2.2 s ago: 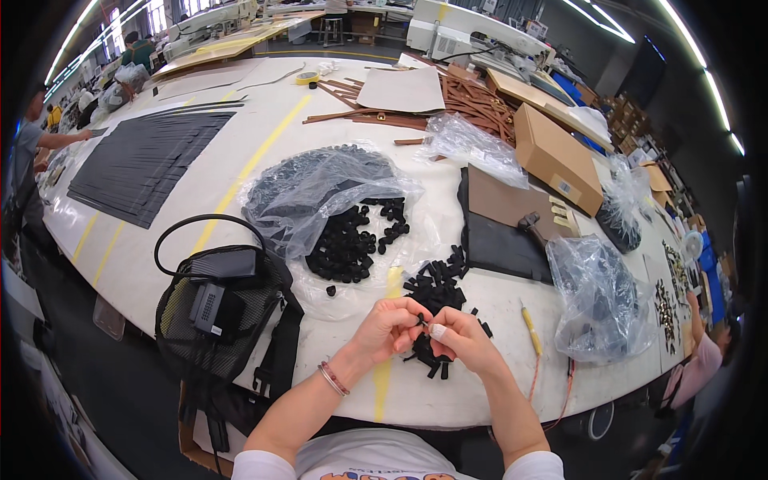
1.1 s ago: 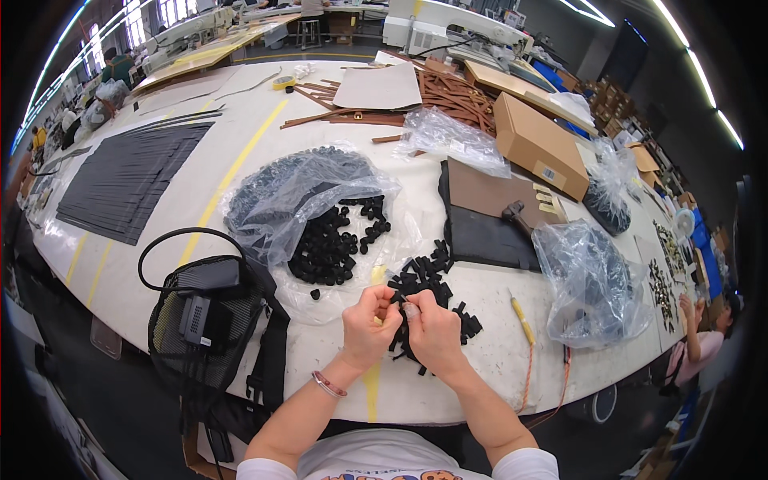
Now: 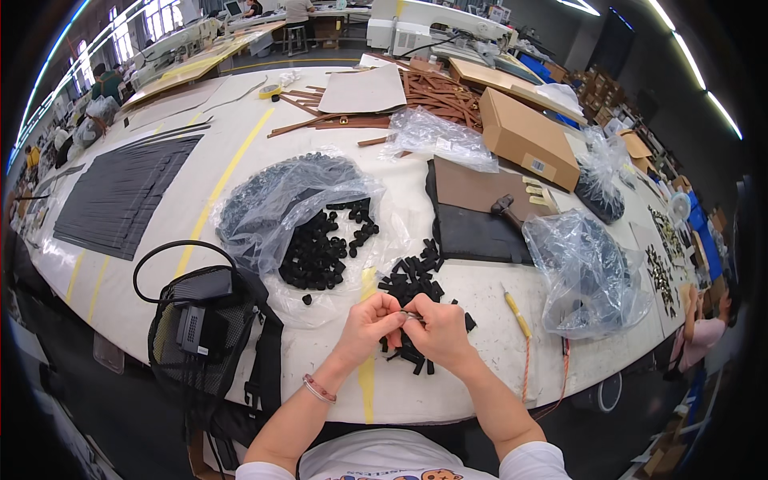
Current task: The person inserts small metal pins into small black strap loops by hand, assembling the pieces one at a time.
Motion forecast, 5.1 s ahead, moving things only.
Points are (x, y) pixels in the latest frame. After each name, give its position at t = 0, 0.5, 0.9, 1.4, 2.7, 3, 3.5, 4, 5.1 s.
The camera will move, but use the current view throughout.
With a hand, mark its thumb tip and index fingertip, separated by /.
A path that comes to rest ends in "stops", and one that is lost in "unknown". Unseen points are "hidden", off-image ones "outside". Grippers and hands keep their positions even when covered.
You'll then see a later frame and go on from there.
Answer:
thin metal tweezers: (413, 316) (425, 309) (478, 291) (467, 281) hidden (424, 308) (413, 325) (414, 329) (424, 328)
small black strap loop: (403, 314) hidden hidden hidden hidden (415, 320) (396, 346) (392, 335) (412, 329)
left hand: (401, 312)/(397, 312) (384, 298)/(378, 276) (376, 293)/(378, 287) (418, 370)/(415, 357) (388, 376)/(396, 370) (374, 340)/(384, 334) (386, 335)/(387, 336) (388, 334)/(390, 334) (402, 334)/(398, 335)
right hand: (411, 315)/(410, 307) (417, 314)/(412, 310) (465, 292)/(464, 288) (456, 284)/(456, 283) (465, 274)/(467, 270) (415, 317)/(421, 312) (403, 341)/(403, 340) (396, 344)/(396, 337) (418, 335)/(418, 332)

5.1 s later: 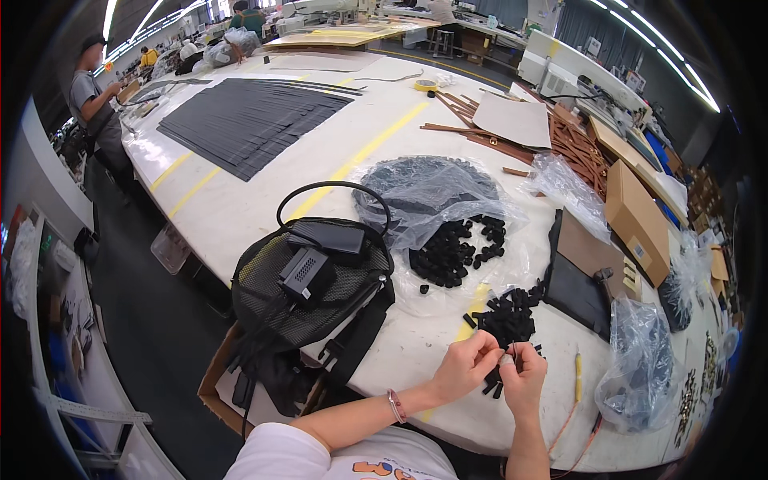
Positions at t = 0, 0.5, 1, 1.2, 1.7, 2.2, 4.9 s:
small black strap loop: (505, 350) (510, 356) (509, 353) (509, 356) (504, 375) (514, 355) (511, 371)
left hand: (497, 351)/(492, 351) (501, 348)/(495, 356) (505, 355)/(501, 358) (505, 359)/(504, 360) (497, 373)/(495, 372) (510, 354)/(507, 354) (501, 374)/(503, 366)
right hand: (505, 359)/(507, 356) (506, 359)/(506, 357) (510, 359)/(514, 357) (513, 362)/(516, 358) (508, 376)/(506, 368) (520, 356)/(516, 351) (514, 375)/(512, 369)

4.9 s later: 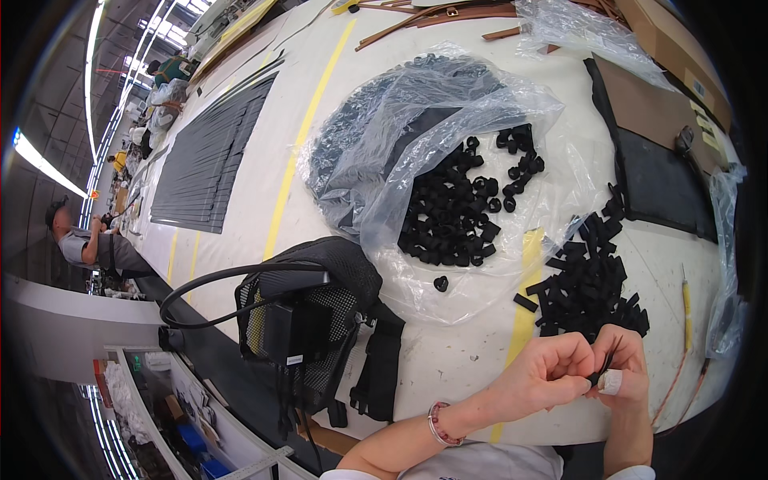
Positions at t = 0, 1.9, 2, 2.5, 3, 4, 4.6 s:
thin metal tweezers: (607, 360) (561, 378) (559, 377) (557, 392) (573, 354) (616, 241) (606, 330)
small black strap loop: (594, 378) (545, 375) (543, 374) (548, 385) (561, 344) hidden hidden
small black strap loop: hidden hidden hidden hidden hidden (619, 255) (577, 360)
left hand: (578, 390)/(581, 377) (536, 372)/(553, 369) (535, 374)/(555, 368) (537, 380)/(556, 381) (553, 355)/(552, 340) (519, 313)/(526, 299) (565, 350)/(570, 345)
right hand: (598, 383)/(598, 364) (570, 388)/(558, 388) (568, 387)/(558, 387) (566, 399)/(562, 396) (577, 362)/(579, 356) (617, 269)/(617, 264) (585, 362)/(585, 352)

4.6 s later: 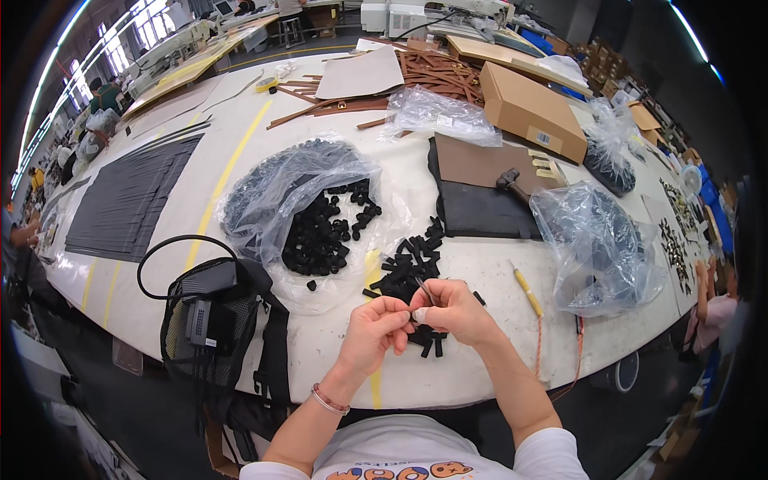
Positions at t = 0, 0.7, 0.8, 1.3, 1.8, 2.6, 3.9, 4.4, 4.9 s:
thin metal tweezers: (426, 292) (420, 311) (421, 313) (413, 336) (414, 322) (409, 327) (406, 312) (437, 310) (436, 333)
small black strap loop: (413, 317) (404, 315) (406, 317) (408, 328) (407, 327) (397, 326) (393, 308) hidden hidden
left hand: (401, 310)/(405, 309) (399, 323)/(396, 321) (400, 325)/(397, 323) (399, 321)/(403, 323) (404, 334)/(404, 331) (393, 329)/(390, 329) (395, 318)/(390, 309) (361, 278)/(339, 264) (492, 444)/(458, 464)
right hand: (418, 314)/(417, 310) (415, 318)/(413, 310) (416, 320)/(414, 311) (417, 327)/(419, 323) (418, 327)/(404, 310) (406, 330)/(411, 323) (411, 318)/(412, 314) (431, 317)/(436, 310) (448, 339)/(445, 331)

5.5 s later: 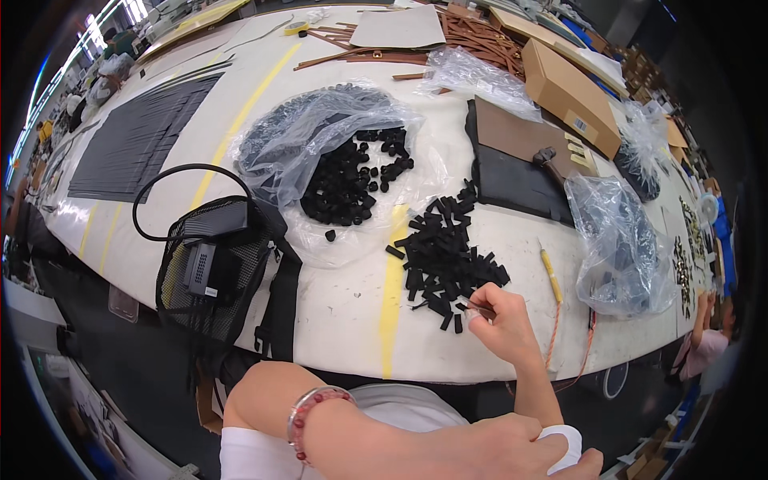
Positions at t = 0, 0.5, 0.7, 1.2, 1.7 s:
thin metal tweezers: (476, 307) (473, 303) (456, 310) (447, 302) (436, 323)
small black strap loop: (462, 307) (446, 321) (435, 316) (429, 312) (428, 320)
left hand: outside/(597, 477) (434, 316)/(435, 304) (426, 309)/(429, 306) (422, 309)/(423, 307) (421, 312)/(423, 319)
right hand: (475, 314)/(472, 305) (453, 317)/(453, 308) (443, 321)/(440, 313) (436, 319)/(432, 316) (436, 322)/(438, 311)

